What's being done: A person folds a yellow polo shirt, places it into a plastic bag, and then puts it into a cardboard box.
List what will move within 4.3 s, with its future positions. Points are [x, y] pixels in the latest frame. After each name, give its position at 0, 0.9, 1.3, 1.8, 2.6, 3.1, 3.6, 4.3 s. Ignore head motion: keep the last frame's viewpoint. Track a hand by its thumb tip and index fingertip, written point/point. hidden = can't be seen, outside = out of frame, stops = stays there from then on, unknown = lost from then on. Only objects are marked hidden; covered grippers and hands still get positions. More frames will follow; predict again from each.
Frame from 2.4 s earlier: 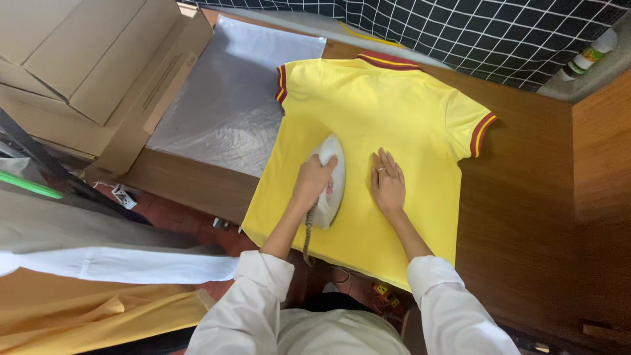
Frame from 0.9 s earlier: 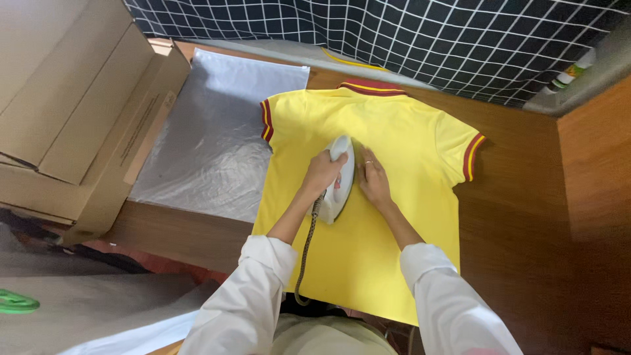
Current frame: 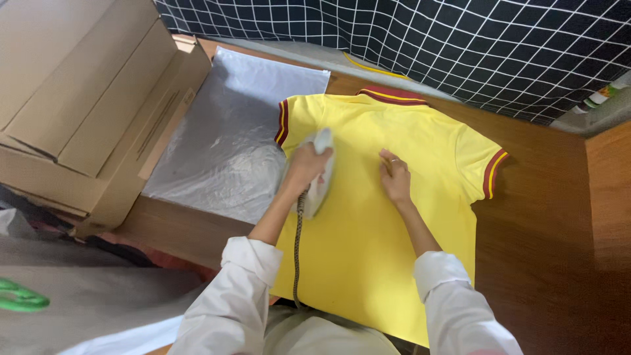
white electric iron: [315, 175] [335, 139] [315, 144] [360, 131] [345, 130] [333, 130] [318, 134] [287, 134]
left hand: [332, 150]/[320, 160] [345, 115]/[338, 128] [335, 120]/[326, 132] [374, 115]/[364, 127] [355, 108]/[344, 115] [343, 105]/[336, 118] [330, 108]/[325, 127] [303, 111]/[291, 119]
right hand: [381, 166]/[380, 155] [375, 142]/[382, 126] [377, 126]/[380, 114] [389, 119]/[388, 103] [380, 126]/[386, 115] [382, 126]/[386, 114] [382, 125]/[387, 114] [342, 141]/[341, 130]

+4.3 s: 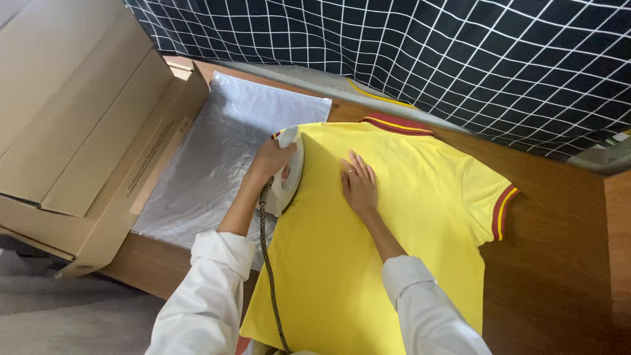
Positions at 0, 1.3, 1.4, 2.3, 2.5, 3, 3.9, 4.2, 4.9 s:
white electric iron: [284, 172] [269, 166] [258, 169] [346, 325] [321, 327] outside outside outside outside
left hand: [301, 149]/[289, 154] [284, 137]/[273, 147] [278, 144]/[268, 152] [364, 306]/[352, 312] [332, 306]/[324, 312] [245, 347]/[244, 347] [346, 348]/[345, 347] [332, 299]/[329, 280] [334, 294]/[327, 271]
right hand: [343, 175]/[342, 162] [343, 173]/[341, 160] [346, 174]/[342, 162] [377, 304]/[377, 291] [372, 309]/[371, 297] [374, 318]/[373, 304] outside [393, 345]/[399, 334] outside

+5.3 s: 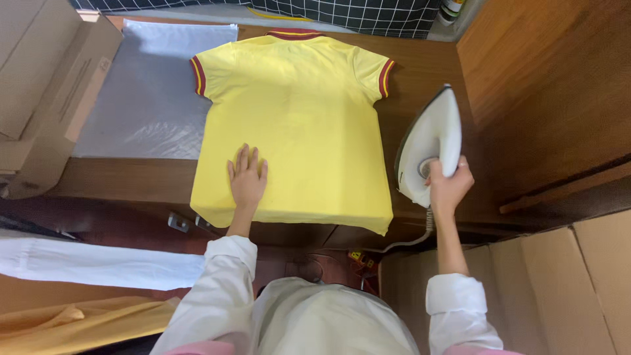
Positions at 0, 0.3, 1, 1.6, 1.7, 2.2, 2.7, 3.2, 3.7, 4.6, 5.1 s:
white electric iron: [430, 148] [438, 138] stops
yellow polo shirt: [293, 121] [293, 121] [293, 121] [298, 123] [298, 124] [297, 123] [294, 109] [292, 108] [296, 107] [293, 106] [290, 106]
left hand: [265, 163]/[257, 150] [265, 163]/[257, 150] [252, 166]/[249, 157] [209, 196]/[198, 196] [211, 197]/[199, 197] [202, 192]/[196, 192] [196, 130]/[182, 116] [287, 145]/[285, 133] [218, 134]/[206, 126] [201, 131]/[198, 134] [232, 129]/[226, 119]
right hand: [434, 165]/[440, 167] [435, 156]/[441, 164] [411, 180]/[446, 175] [386, 208]/[397, 206] [387, 208]/[399, 208] [384, 204]/[395, 208] [386, 133]/[399, 125] [365, 161]/[377, 151] [372, 144]/[381, 136] [387, 137]/[394, 139] [353, 145]/[353, 134]

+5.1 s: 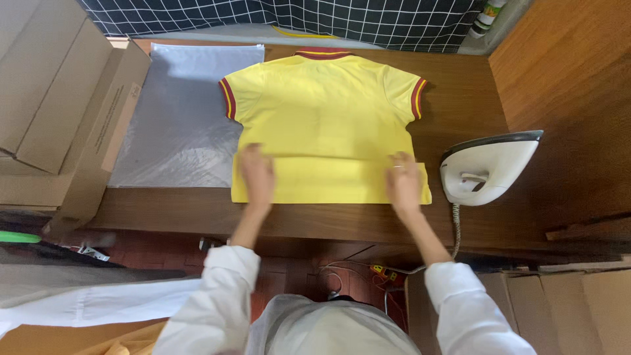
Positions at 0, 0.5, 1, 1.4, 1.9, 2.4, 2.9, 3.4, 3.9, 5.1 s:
white electric iron: [487, 168] [487, 168] [487, 168] [485, 167] [434, 173] [348, 191] [427, 197] [354, 195] [400, 199] [333, 189]
left hand: [268, 157]/[262, 148] [282, 171]/[271, 155] [308, 170]/[299, 157] [303, 172]/[293, 160] [305, 172]/[295, 160] [306, 169]/[302, 156] [307, 172]/[299, 156] [305, 169]/[299, 156] [305, 170]/[300, 155] [357, 180]/[340, 166]
right hand: [391, 172]/[391, 160] [379, 177]/[391, 161] [449, 190]/[464, 179] [468, 182]/[475, 188] [436, 155]/[435, 158] [337, 170]/[341, 172] [424, 176]/[431, 178] [343, 171]/[348, 175] [395, 178]/[398, 179] [367, 152]/[360, 149]

